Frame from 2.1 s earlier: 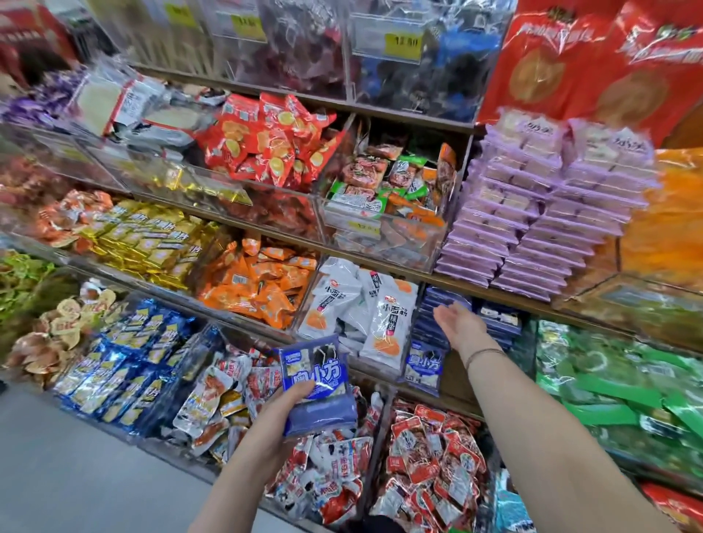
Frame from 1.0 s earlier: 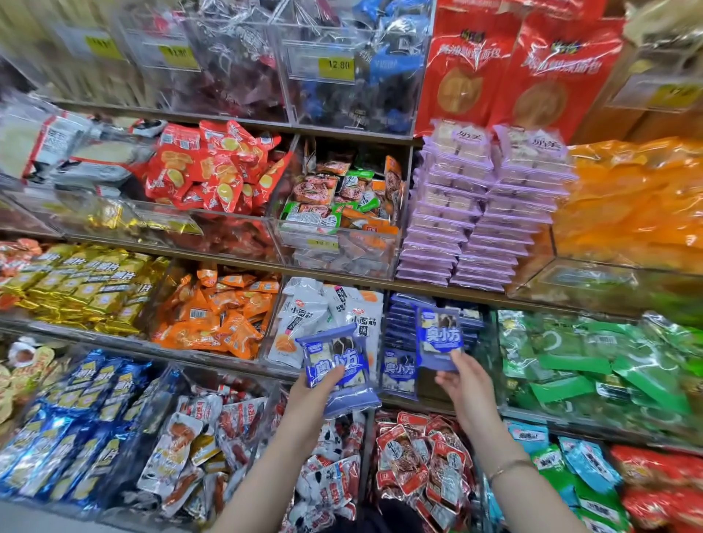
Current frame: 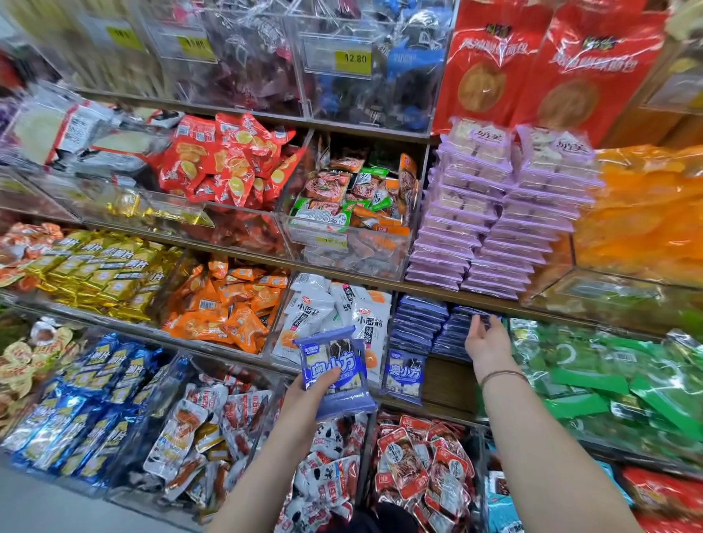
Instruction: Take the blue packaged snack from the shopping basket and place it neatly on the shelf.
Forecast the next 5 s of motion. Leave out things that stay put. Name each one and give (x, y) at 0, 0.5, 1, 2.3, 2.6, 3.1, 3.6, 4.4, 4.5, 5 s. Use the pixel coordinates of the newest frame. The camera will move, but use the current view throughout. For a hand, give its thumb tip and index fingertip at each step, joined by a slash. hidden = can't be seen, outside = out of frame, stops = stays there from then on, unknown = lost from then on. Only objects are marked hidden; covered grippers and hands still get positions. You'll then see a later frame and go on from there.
blue snack packet: (334, 368) (350, 376) (392, 384) (452, 385) stops
blue snack packet: hidden hidden (352, 384) (388, 388) (426, 395) (408, 375) (405, 370) stops
left hand: (343, 372)/(338, 365) (357, 378)/(342, 379) (355, 387)/(354, 388) (379, 392)/(378, 388) (342, 421)/(324, 377) (336, 416)/(324, 364) (342, 421)/(326, 364) (353, 446)/(326, 399) (353, 492)/(334, 463) outside
right hand: (498, 328)/(489, 328) (386, 369)/(383, 370) (399, 401)/(396, 396) (400, 398)/(401, 392) (441, 403)/(444, 400) (422, 379)/(425, 381) (417, 387)/(430, 366) (451, 442)/(450, 433) (461, 478)/(458, 473) outside

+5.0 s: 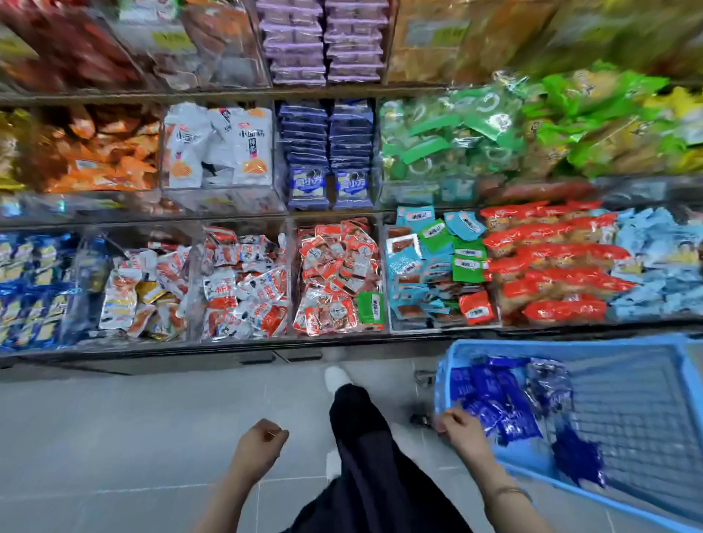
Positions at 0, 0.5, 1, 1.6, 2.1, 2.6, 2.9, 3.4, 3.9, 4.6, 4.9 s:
blue snack packet: (578, 455) (578, 455) (578, 455) (565, 441) (571, 433) (604, 368) (621, 368) (595, 379) (472, 427) (443, 455) (451, 454)
blue snack packet: hidden hidden hidden hidden hidden (622, 412) (609, 407) (580, 402) hidden hidden hidden
blue snack packet: hidden hidden (557, 368) (557, 368) (557, 368) (557, 368) (557, 368) (557, 368) (557, 368) (543, 364) (545, 371)
left hand: (284, 436)/(282, 444) (367, 467)/(369, 474) (471, 459)/(448, 441) (463, 449)/(447, 434) (469, 445)/(437, 429) (613, 376)/(614, 374) (623, 376)/(609, 362) (581, 365)/(580, 365) (487, 425)/(484, 417) (453, 450)/(450, 442) (460, 449)/(457, 440)
right hand: (444, 422)/(440, 428) (562, 483)/(554, 486) (612, 455)/(615, 461) (565, 454)/(589, 446) (579, 444)/(583, 428) (619, 433)/(613, 382) (642, 394)/(658, 358) (608, 394)/(590, 358) (562, 391)/(552, 391) (557, 371)/(555, 368) (555, 375)/(556, 375)

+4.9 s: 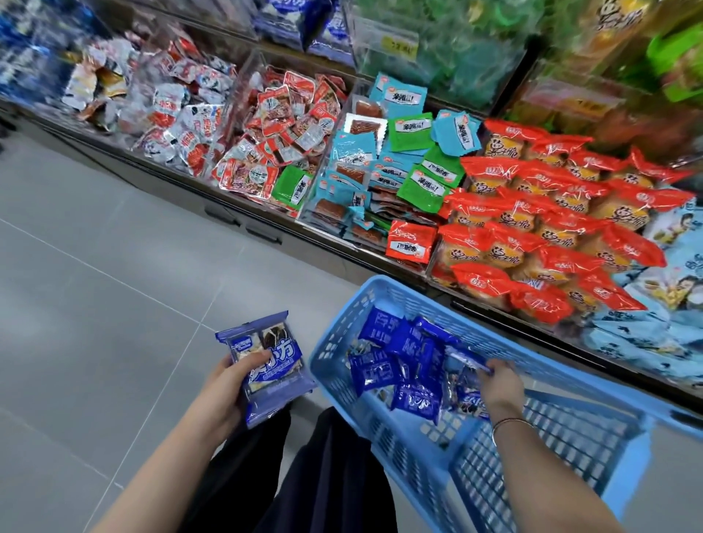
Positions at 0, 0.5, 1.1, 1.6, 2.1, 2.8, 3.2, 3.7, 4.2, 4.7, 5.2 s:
blue snack packet: (265, 357) (290, 339) (96, 275) (19, 190) (60, 45) (91, 3) outside outside outside stops
blue snack packet: hidden hidden hidden hidden hidden hidden hidden (134, 18) outside outside (320, 16)
blue snack packet: (469, 359) (464, 388) (294, 321) (207, 214) (259, 52) outside outside outside outside outside hidden
left hand: (271, 356)/(274, 347) (296, 343)/(305, 332) (95, 274)/(127, 271) (9, 180)/(42, 177) (61, 38)/(64, 33) outside outside outside/(135, 10) outside outside (181, 17)/outside
right hand: (479, 370)/(482, 371) (501, 379)/(489, 374) (335, 308)/(301, 306) (244, 238)/(236, 234) (286, 78)/(284, 81) (315, 33)/(318, 46) outside (268, 1)/outside outside/(309, 5) outside (327, 27)/(326, 38)

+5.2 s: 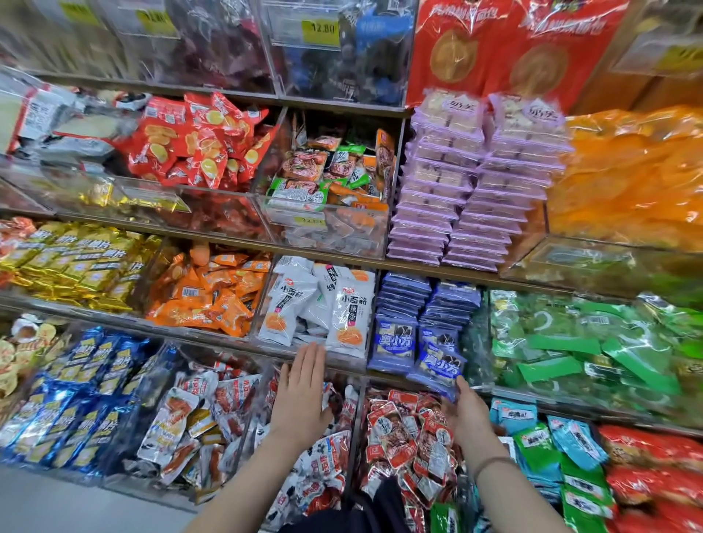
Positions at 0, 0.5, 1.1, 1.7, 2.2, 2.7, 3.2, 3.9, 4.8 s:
blue snack packet: (438, 366) (440, 349) stops
left hand: (333, 399)/(317, 343) (331, 401)/(316, 346) (330, 400)/(316, 345) outside outside outside outside outside outside
right hand: (452, 380)/(446, 381) (438, 400)/(433, 394) (425, 382)/(420, 373) (460, 507)/(452, 504) outside outside outside outside outside

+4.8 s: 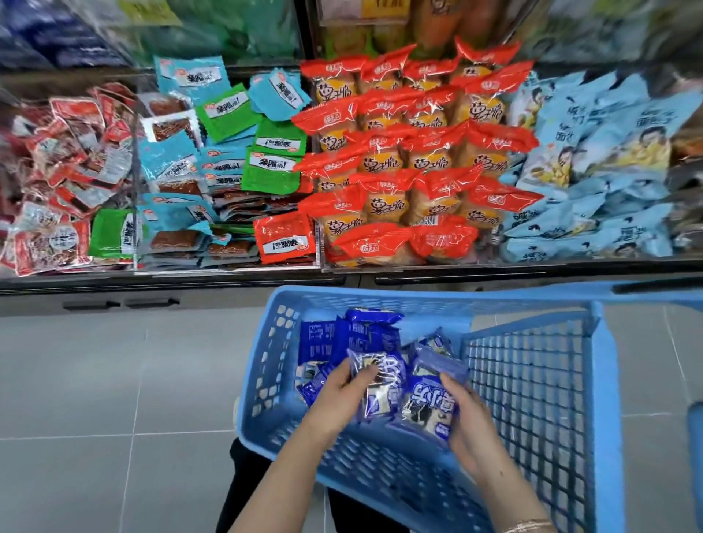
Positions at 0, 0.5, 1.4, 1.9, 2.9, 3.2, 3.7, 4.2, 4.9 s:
blue snack packet: (426, 408) (403, 383) (367, 370) (366, 364) (297, 363) (235, 355) outside outside outside
blue snack packet: (379, 384) (348, 382) hidden hidden hidden hidden hidden hidden hidden
blue snack packet: (435, 354) (435, 354) (435, 354) (435, 354) (443, 353) (454, 366) (267, 306) outside outside
left hand: (379, 365)/(372, 366) (346, 376)/(343, 357) (369, 365)/(352, 357) (367, 366)/(349, 348) (315, 374)/(312, 366) (267, 378)/(268, 358) outside outside outside
right hand: (433, 376)/(426, 371) (412, 367)/(414, 360) (383, 388)/(393, 396) (382, 378)/(379, 369) (440, 362)/(434, 367) (469, 376)/(458, 380) (306, 328)/(298, 330) outside/(33, 197) outside

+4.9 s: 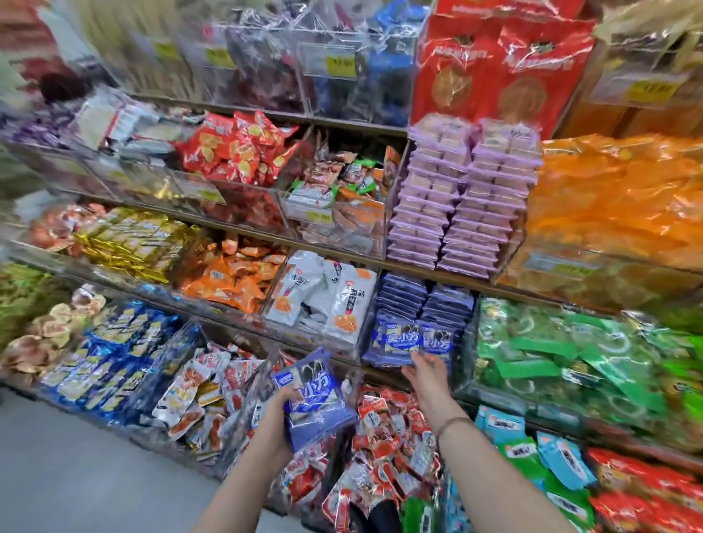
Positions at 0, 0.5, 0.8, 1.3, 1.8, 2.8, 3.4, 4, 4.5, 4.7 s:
blue snack packet: (312, 393) (324, 374) (358, 370) (429, 345) (435, 339) stops
blue snack packet: hidden hidden hidden (355, 376) (366, 377) (391, 324) stops
blue snack packet: (400, 342) (390, 332) (391, 330) (391, 330) (391, 330) hidden hidden hidden hidden hidden
left hand: (305, 394)/(316, 392) (313, 380)/(321, 376) (356, 369)/(362, 371) (347, 369)/(354, 368) (360, 371)/(365, 365) (332, 373)/(326, 332) (316, 516)/(308, 531) outside outside outside
right hand: (412, 353)/(411, 355) (400, 343)/(409, 341) (379, 380)/(378, 379) (438, 363)/(436, 362) (411, 367)/(409, 368) (397, 333)/(413, 326) outside/(436, 529) outside outside outside

